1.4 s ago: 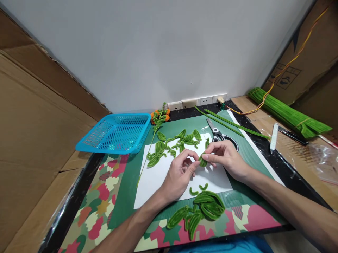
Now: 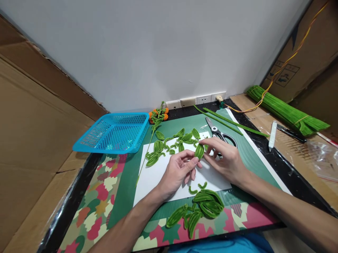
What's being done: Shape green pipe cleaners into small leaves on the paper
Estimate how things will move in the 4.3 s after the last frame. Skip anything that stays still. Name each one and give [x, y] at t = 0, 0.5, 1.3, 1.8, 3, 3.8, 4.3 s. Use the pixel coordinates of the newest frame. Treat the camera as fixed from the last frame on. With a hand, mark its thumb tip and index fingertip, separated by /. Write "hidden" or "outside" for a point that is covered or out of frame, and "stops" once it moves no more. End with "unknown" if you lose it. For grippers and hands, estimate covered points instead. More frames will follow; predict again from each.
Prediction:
green pipe cleaner leaf: [199, 152] [200, 153] [202, 151] [198, 154] [194, 147] [195, 152] [194, 154]
left hand: [201, 158]/[198, 161] [199, 159]/[194, 162] [199, 160]/[195, 159] [195, 161]/[190, 164] [189, 153]/[188, 158] [191, 154]/[190, 161] [190, 157]/[193, 155]
right hand: [206, 152]/[199, 145] [206, 150]/[200, 153] [210, 148]/[203, 148] [207, 151]/[205, 156] [202, 150]/[210, 159] [200, 154]/[202, 155] [202, 158]/[199, 156]

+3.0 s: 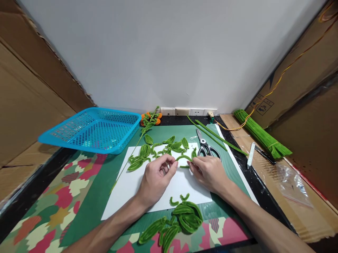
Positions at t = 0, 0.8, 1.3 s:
green pipe cleaner leaf: [183, 157] [184, 163] [182, 164]
right hand: [191, 162]/[196, 171] [188, 165]/[190, 166] [189, 169]/[187, 168]

